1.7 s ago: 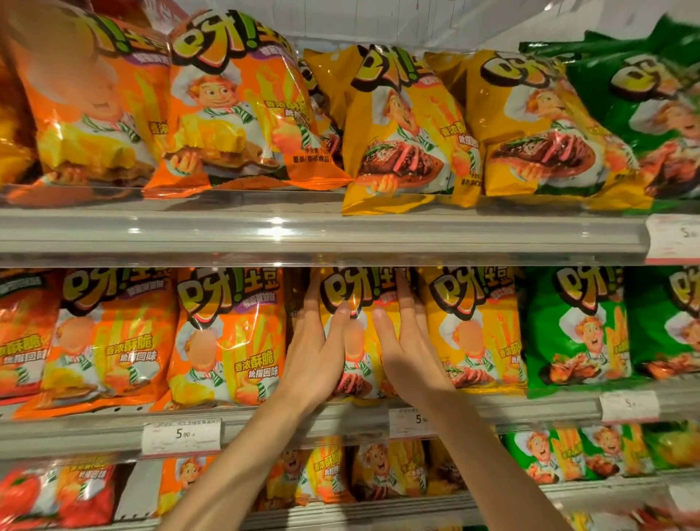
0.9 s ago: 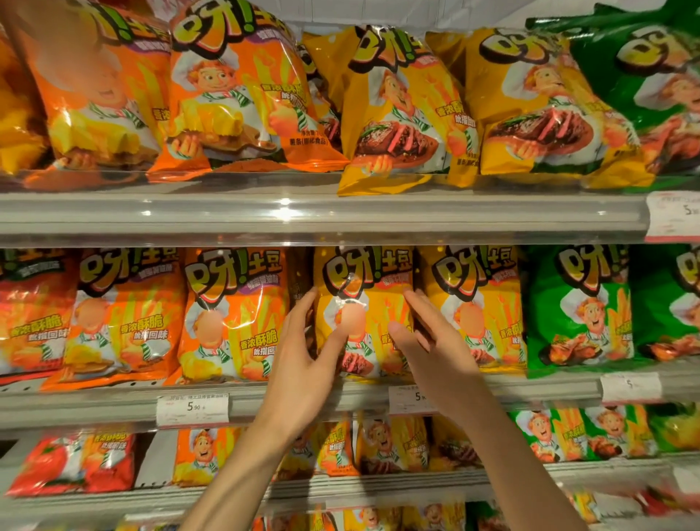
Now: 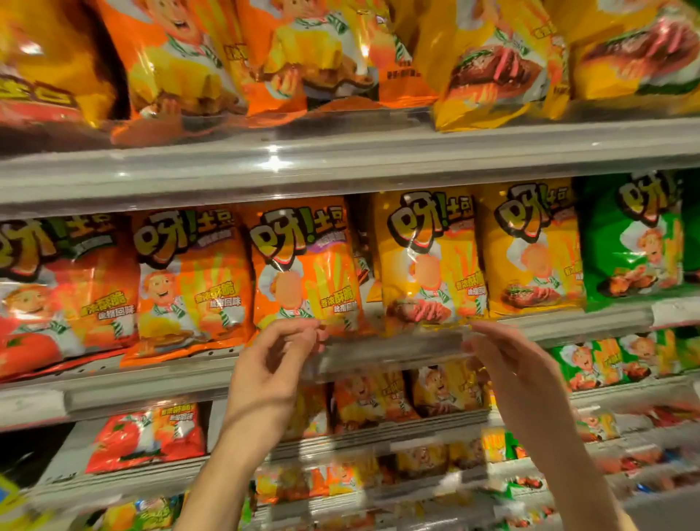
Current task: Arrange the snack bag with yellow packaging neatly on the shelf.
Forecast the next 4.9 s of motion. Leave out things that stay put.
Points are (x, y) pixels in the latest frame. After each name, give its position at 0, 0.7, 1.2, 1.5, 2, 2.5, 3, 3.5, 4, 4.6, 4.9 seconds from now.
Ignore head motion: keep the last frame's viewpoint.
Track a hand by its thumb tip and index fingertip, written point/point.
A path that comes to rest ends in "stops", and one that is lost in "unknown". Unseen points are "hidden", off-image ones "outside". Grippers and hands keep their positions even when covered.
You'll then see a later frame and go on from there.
orange snack bag with purple label: (304, 268) (293, 273) (308, 274) (312, 273) (313, 272) (314, 271) (314, 271) (324, 270) (326, 269) (314, 272) (314, 272)
left hand: (311, 333)/(321, 328) (272, 280)/(261, 251) (282, 234)/(241, 216) (282, 232)/(245, 211) (283, 229)/(253, 214) (289, 223)/(259, 215) (298, 239)/(258, 208) (324, 246)/(274, 203) (319, 248)/(269, 205) (301, 260)/(266, 216) (255, 309)/(252, 281)
right hand: (480, 343)/(468, 333) (319, 272)/(337, 242) (326, 248)/(352, 224) (336, 250)/(352, 229) (324, 236)/(361, 231) (333, 235)/(361, 234) (351, 262)/(342, 249) (393, 250)/(425, 223) (395, 239)/(423, 220) (378, 271)/(393, 241) (360, 305)/(363, 279)

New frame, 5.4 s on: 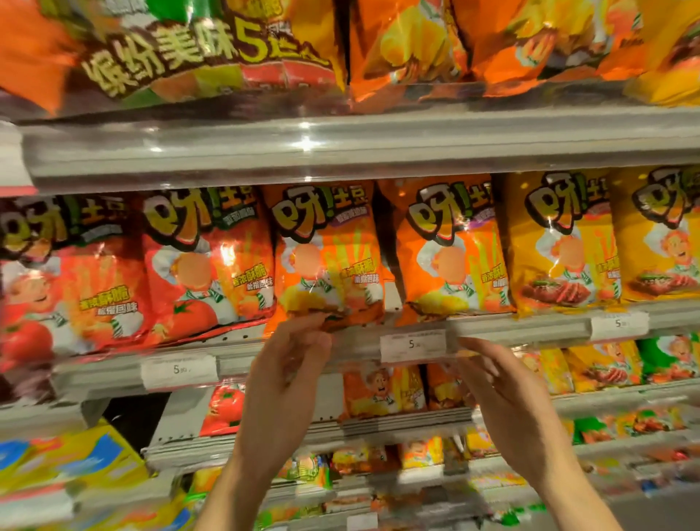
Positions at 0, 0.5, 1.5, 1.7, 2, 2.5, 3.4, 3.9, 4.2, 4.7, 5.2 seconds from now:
orange snack bag with gray label: (326, 255) (326, 255) (333, 260) (336, 262) stops
left hand: (325, 340)/(330, 321) (313, 308)/(313, 302) (325, 240)/(289, 204) (322, 222)/(278, 195) (323, 226)/(280, 199) (319, 221)/(301, 195) (285, 299)/(274, 267) (232, 322)/(242, 299) (141, 306)/(153, 289) (180, 300)/(152, 242) (179, 277)/(136, 229)
right hand: (459, 368)/(453, 347) (440, 328)/(430, 314) (360, 231)/(393, 214) (355, 218)/(380, 213) (355, 226)/(386, 224) (363, 251)/(356, 242) (416, 291)/(409, 277) (394, 334)/(390, 320) (315, 324)/(311, 313) (209, 267)/(261, 239) (226, 248)/(264, 242)

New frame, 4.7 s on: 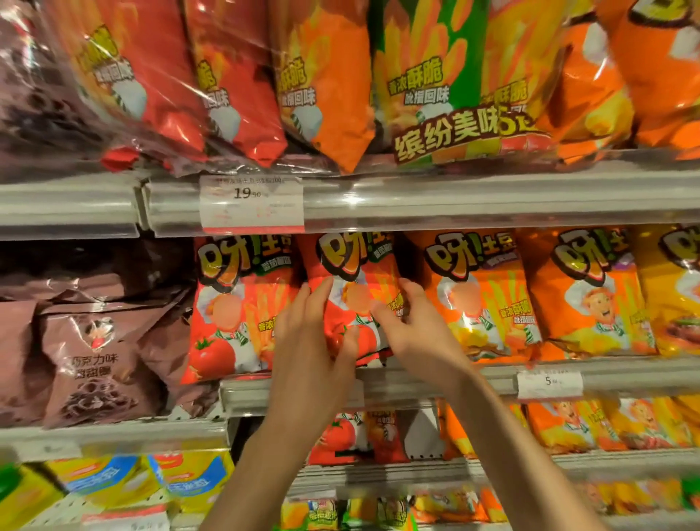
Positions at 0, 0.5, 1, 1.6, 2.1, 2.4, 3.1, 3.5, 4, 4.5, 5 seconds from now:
red tomato snack bag: (355, 298) (369, 301) stops
red tomato snack bag: (241, 307) (241, 307) (241, 307) (241, 307) (241, 307) (241, 307) (241, 307) (241, 307) (241, 307) (247, 304) (258, 305)
left hand: (354, 326)/(330, 273) (359, 305)/(314, 261) (350, 263)/(318, 256) (353, 267)/(337, 229) (348, 269)/(332, 239) (362, 278)/(336, 239) (331, 333)/(330, 296) (276, 374)/(290, 357) (227, 367)/(239, 352) (228, 296)/(199, 261) (226, 260)/(207, 246)
right hand: (370, 297)/(398, 273) (391, 280)/(414, 276) (385, 265)/(415, 267) (391, 275)/(386, 253) (399, 279)/(390, 264) (386, 290)/(385, 261) (413, 326)/(416, 303) (417, 405)/(413, 400) (388, 375)/(382, 369) (270, 289)/(303, 268) (270, 271)/(308, 261)

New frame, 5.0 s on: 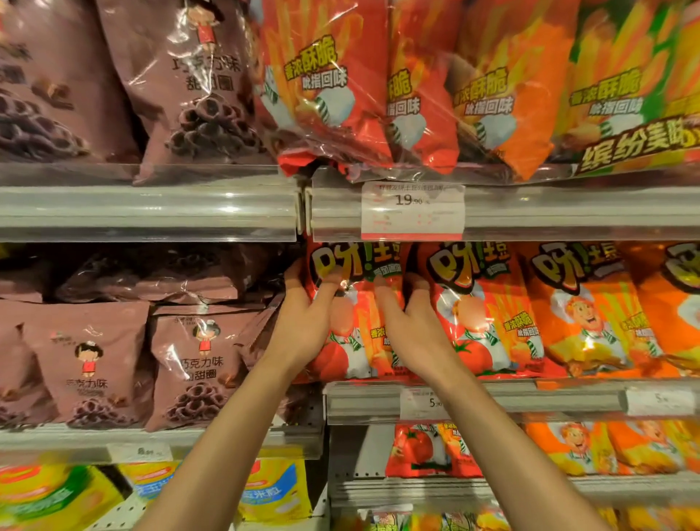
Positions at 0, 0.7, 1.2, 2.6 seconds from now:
red tomato snack bag: (353, 312) (357, 312) (354, 310) (373, 314)
left hand: (335, 266)/(305, 251) (329, 271)/(318, 236) (350, 304)/(345, 264) (380, 318)/(361, 280)
right hand: (379, 278)/(403, 269) (394, 292)/(386, 286) (382, 304)/(393, 263) (466, 313)/(482, 284)

